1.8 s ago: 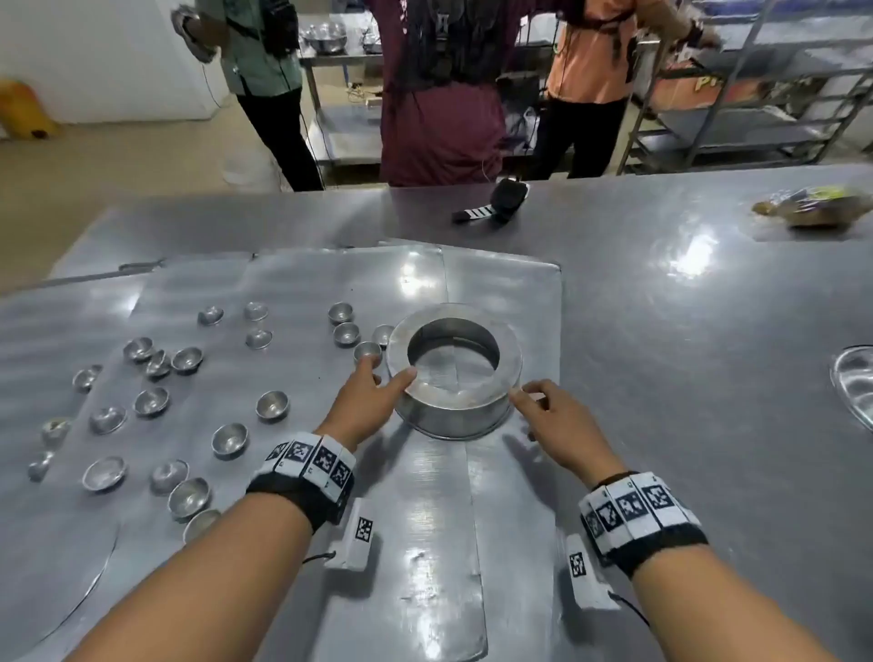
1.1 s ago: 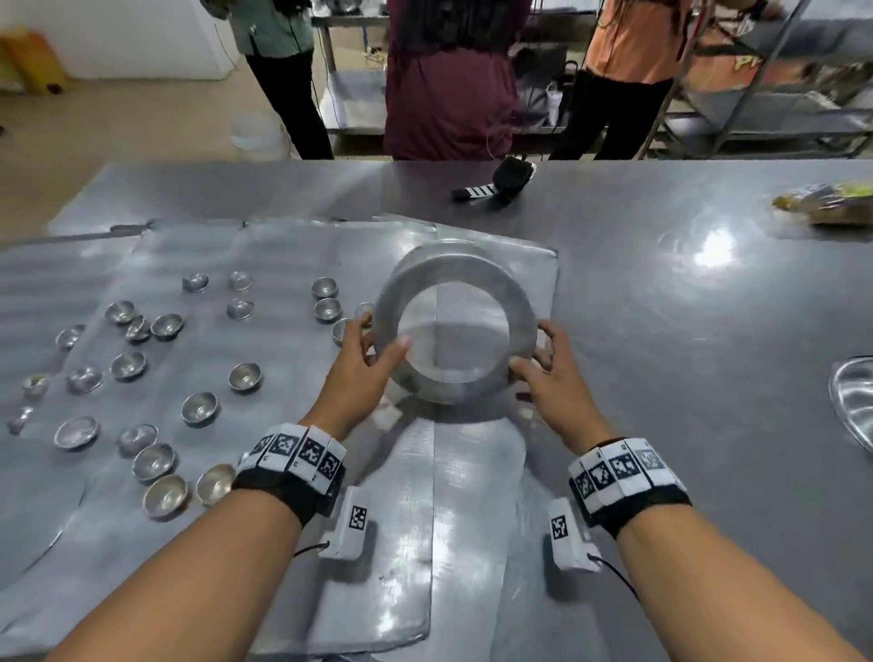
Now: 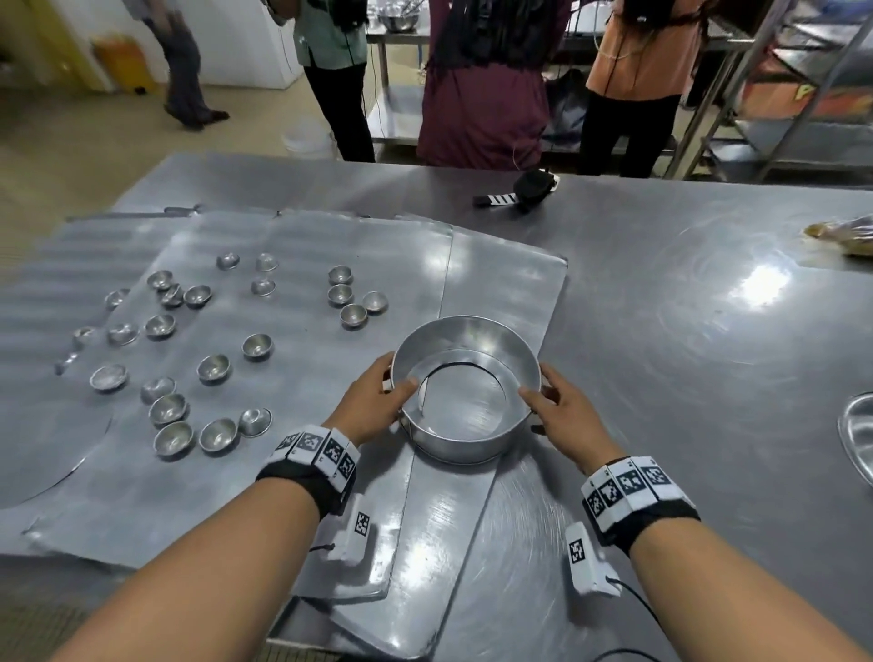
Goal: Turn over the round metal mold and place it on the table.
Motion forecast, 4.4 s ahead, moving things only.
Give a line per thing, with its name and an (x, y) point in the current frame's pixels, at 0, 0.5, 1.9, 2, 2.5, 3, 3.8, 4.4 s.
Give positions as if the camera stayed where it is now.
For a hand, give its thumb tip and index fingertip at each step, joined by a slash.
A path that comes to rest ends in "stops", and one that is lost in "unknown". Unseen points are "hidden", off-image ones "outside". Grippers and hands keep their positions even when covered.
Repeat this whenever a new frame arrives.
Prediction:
round metal mold: (465, 388) (468, 382) (524, 388) (524, 388) (524, 388) (524, 388) (524, 388) (491, 397)
flat round metal disc: (48, 444) (48, 444) (48, 444) (48, 444) (29, 441) outside (196, 350) (418, 348)
left hand: (419, 376)/(411, 355) (411, 381)/(401, 364) outside outside outside outside (108, 359)/(110, 329) (355, 327)/(358, 303)
right hand: (521, 385)/(522, 358) (513, 373)/(530, 351) (52, 430)/(81, 415) (56, 426)/(89, 407) (71, 418)/(86, 416) outside (218, 349)/(238, 321) (510, 375)/(526, 356)

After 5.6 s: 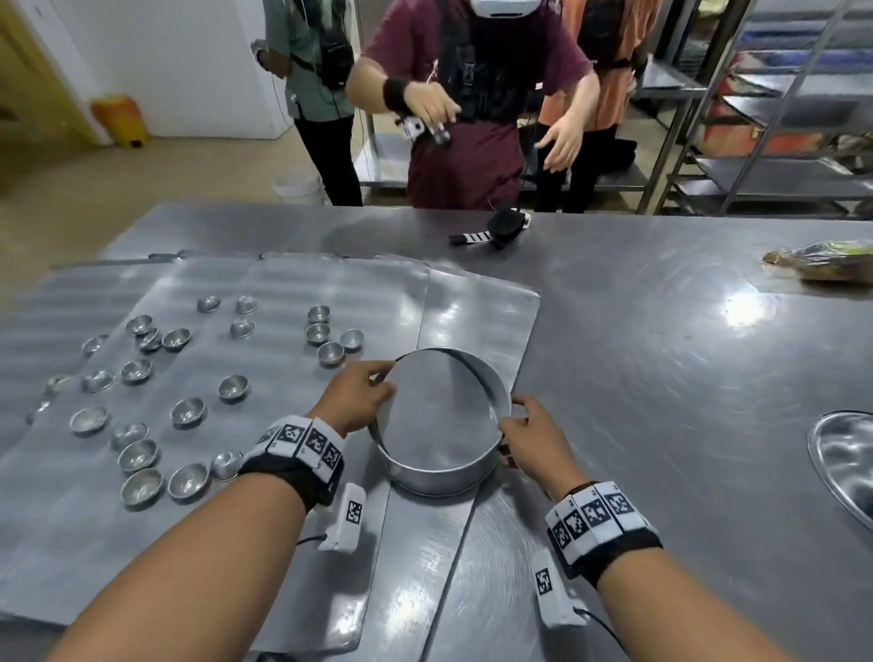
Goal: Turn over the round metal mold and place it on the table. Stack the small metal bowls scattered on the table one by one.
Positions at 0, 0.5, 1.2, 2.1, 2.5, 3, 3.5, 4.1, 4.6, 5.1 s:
round metal mold: (441, 426) (446, 425) (588, 473) (607, 474) stops
flat round metal disc: (436, 411) (449, 428) (595, 483) (601, 470) (601, 470) (601, 470) (601, 470) (601, 470) (601, 470) hidden
small metal bowl: (188, 480) (188, 480) (188, 480) (188, 480) (188, 480) (181, 486) (172, 500) (162, 505) (133, 512) (56, 534)
small metal bowl: (228, 464) (228, 464) (228, 464) (228, 464) (228, 464) (227, 464) (245, 469) (256, 485) (175, 481) (60, 526)
left hand: (393, 385)/(406, 371) (393, 431)/(389, 411) (552, 470)/(553, 435) (272, 482)/(273, 478) (170, 500)/(158, 476) (185, 494)/(177, 479) (151, 503)/(151, 494) (149, 511)/(164, 493) (118, 524)/(137, 505) (29, 545)/(45, 527)
right hand: (504, 423)/(503, 399) (516, 421)/(514, 398) (684, 519)/(680, 490) (349, 462)/(355, 443) (229, 490)/(237, 455) (217, 481)/(215, 450) (228, 482)/(234, 459) (229, 503)/(248, 478) (138, 513)/(162, 463) (9, 569)/(25, 509)

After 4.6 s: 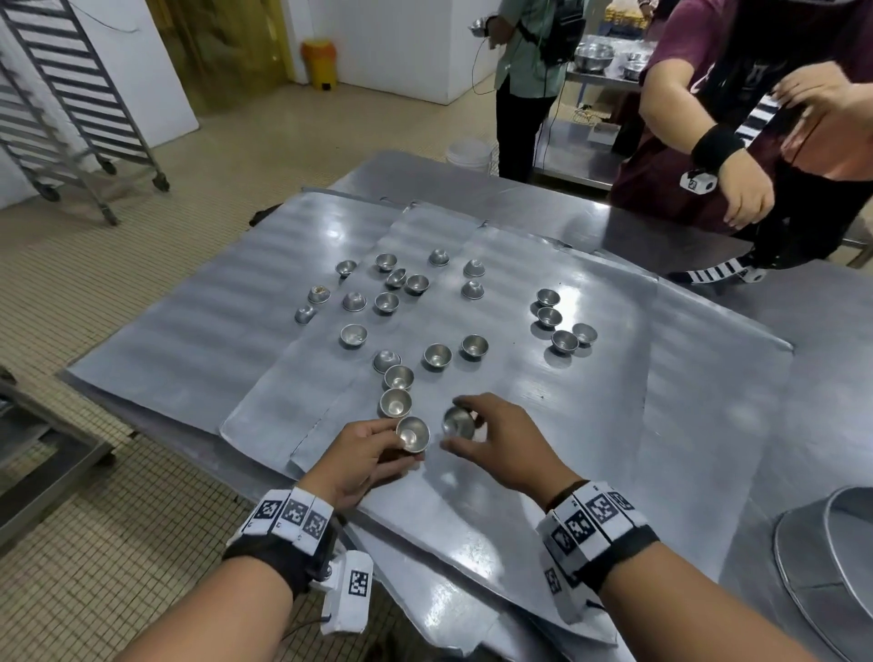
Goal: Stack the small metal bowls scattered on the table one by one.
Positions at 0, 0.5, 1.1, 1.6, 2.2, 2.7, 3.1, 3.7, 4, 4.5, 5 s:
small metal bowl: (412, 434) (365, 431) (331, 428) (335, 420) (340, 417) (335, 415) (333, 415) (351, 404) (365, 399) (378, 399) (374, 401)
small metal bowl: (458, 422) (369, 427) hidden hidden hidden hidden hidden hidden hidden hidden hidden
small metal bowl: (396, 403) (396, 403) (403, 403) (409, 414) (354, 414) hidden hidden hidden hidden hidden hidden
small metal bowl: (398, 378) (398, 378) (398, 378) (398, 378) (398, 378) (406, 379) (408, 383) (396, 386) (380, 398) hidden hidden
left hand: (409, 442)/(420, 430) (352, 434)/(366, 424) (324, 428)/(333, 418) (330, 422)/(340, 412) (320, 408)/(337, 410) (328, 415)/(336, 413) (328, 416)/(337, 413) (333, 391)/(348, 401) (349, 387)/(357, 396) (370, 398)/(377, 402) (371, 400)/(378, 402)
right hand: (442, 442)/(453, 402) (349, 450)/(354, 403) (381, 413)/(394, 383) (385, 420)/(401, 411) (330, 428)/(340, 385) (387, 380)/(403, 358) (389, 389)/(399, 384) (363, 398)/(379, 365) (349, 409)/(363, 372) (433, 365)/(445, 346) (429, 368)/(438, 360)

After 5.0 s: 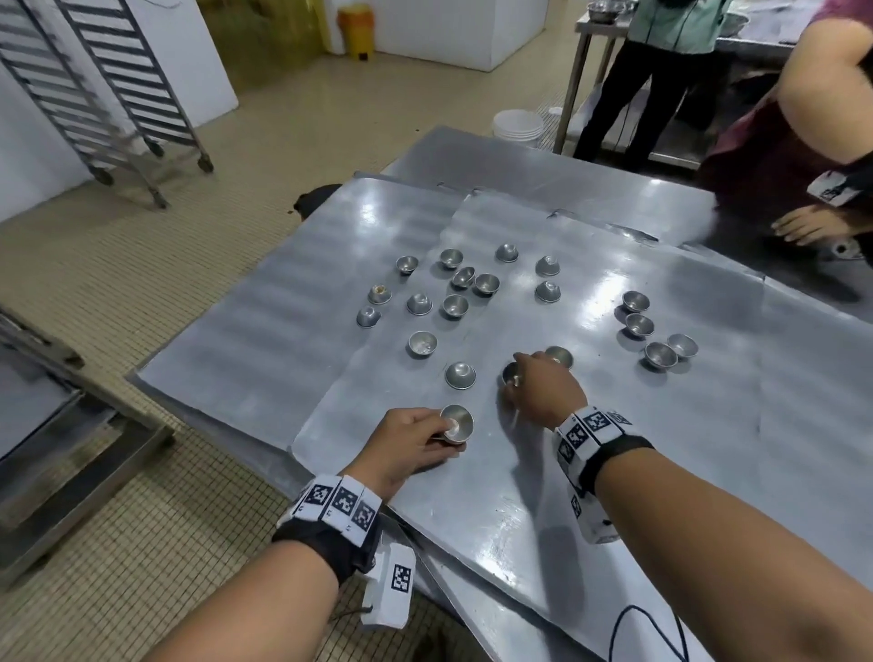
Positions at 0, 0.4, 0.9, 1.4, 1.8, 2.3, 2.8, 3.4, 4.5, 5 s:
small metal bowl: (454, 424) (457, 426) (474, 436) (481, 425) (478, 424) (462, 420) (428, 415) (396, 414) (434, 443) (483, 445)
small metal bowl: (513, 373) (499, 408) (482, 431) hidden hidden hidden hidden hidden hidden hidden
small metal bowl: (558, 358) (558, 358) (558, 358) (558, 358) (553, 357) (501, 391) (434, 408) hidden hidden hidden
small metal bowl: (460, 374) (460, 374) (460, 374) (460, 374) (460, 374) (460, 374) (460, 374) (457, 377) (496, 441) (492, 444)
left hand: (453, 426)/(459, 427) (452, 427)/(462, 428) (467, 427)/(479, 436) (477, 424)/(484, 427) (474, 423)/(481, 424) (456, 418)/(465, 423) (419, 411)/(431, 418) (388, 412)/(397, 419) (426, 441)/(433, 446) (462, 430)/(480, 444)
right hand: (508, 385)/(517, 374) (484, 424)/(495, 395) (458, 453)/(475, 404) (561, 374)/(573, 361) (548, 369)/(552, 351) (486, 402)/(498, 385) (419, 418)/(432, 389) (460, 388)/(466, 376) (478, 454)/(492, 427) (468, 461)/(487, 417)

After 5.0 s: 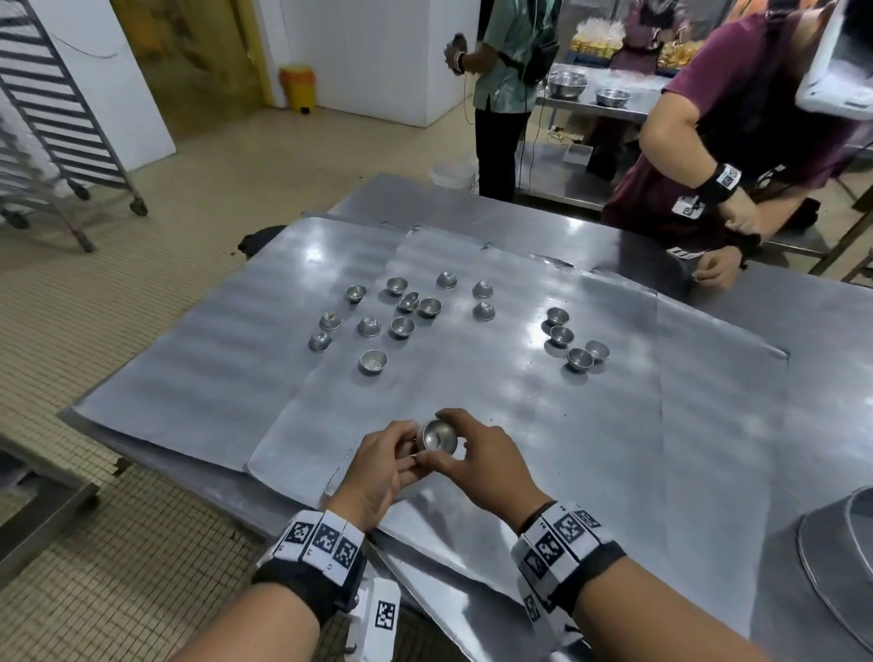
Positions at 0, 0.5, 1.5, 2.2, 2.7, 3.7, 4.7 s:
small metal bowl: (431, 438) (389, 445) (288, 376) (309, 369) (293, 370) (283, 369) (298, 361)
small metal bowl: (372, 362) (372, 362) (369, 363) (317, 366) hidden hidden hidden
small metal bowl: (368, 326) (368, 326) (368, 326) (368, 326) (368, 326) (363, 336) (348, 347)
left hand: (413, 427)/(428, 437) (385, 445)/(393, 446) (293, 380)/(299, 377) (288, 355)/(314, 360) (295, 376)/(303, 372) (286, 375)/(292, 368) (300, 366)/(306, 364)
right hand: (419, 451)/(434, 414) (432, 477)/(444, 411) (362, 370)/(368, 348) (299, 379)/(316, 346) (344, 356)/(362, 339) (359, 341)/(364, 329) (331, 357)/(345, 343)

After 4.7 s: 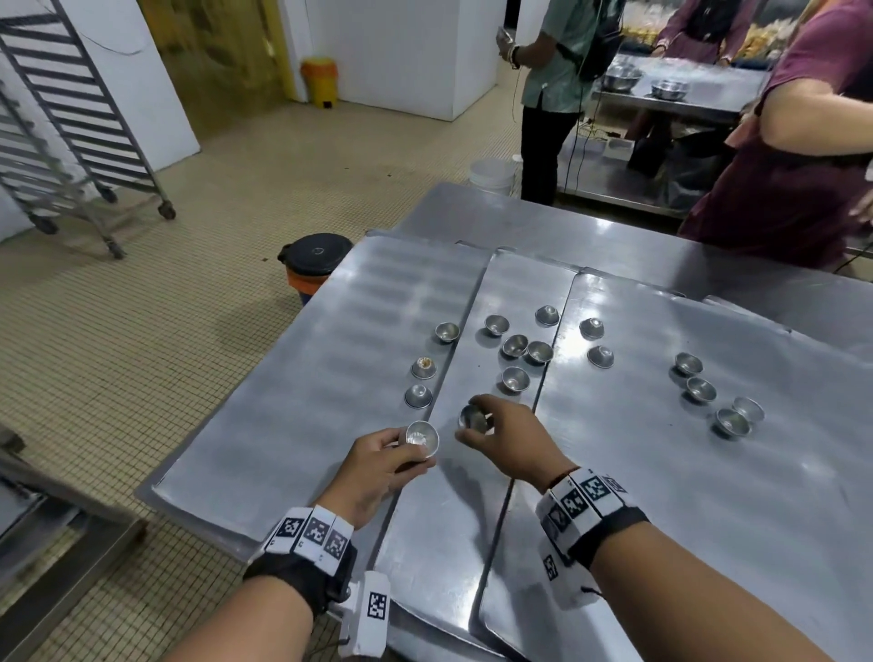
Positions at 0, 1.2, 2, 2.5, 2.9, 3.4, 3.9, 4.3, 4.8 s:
small metal bowl: (420, 440) (424, 428) (425, 422) (412, 431) (392, 426) (374, 422) (374, 418) (392, 422) (387, 435)
small metal bowl: (514, 379) (513, 376) (448, 399) (413, 428) hidden hidden hidden hidden hidden
small metal bowl: (417, 396) (417, 396) (417, 396) (417, 396) (417, 396) (412, 394) (415, 378) (459, 411) (467, 421)
left hand: (426, 449)/(428, 441) (414, 434)/(427, 425) (415, 428)/(430, 422) (411, 436)/(419, 425) (391, 431)/(397, 427) (372, 424)/(379, 421) (372, 420)/(379, 417) (390, 423)/(398, 421) (387, 435)/(394, 435)
right hand: (458, 433)/(467, 412) (507, 377)/(510, 357) (432, 417)/(439, 383) (402, 459)/(416, 399) (429, 412)/(438, 398) (417, 388)/(422, 385) (418, 392)/(414, 376) (446, 423)/(462, 424) (455, 430)/(463, 420)

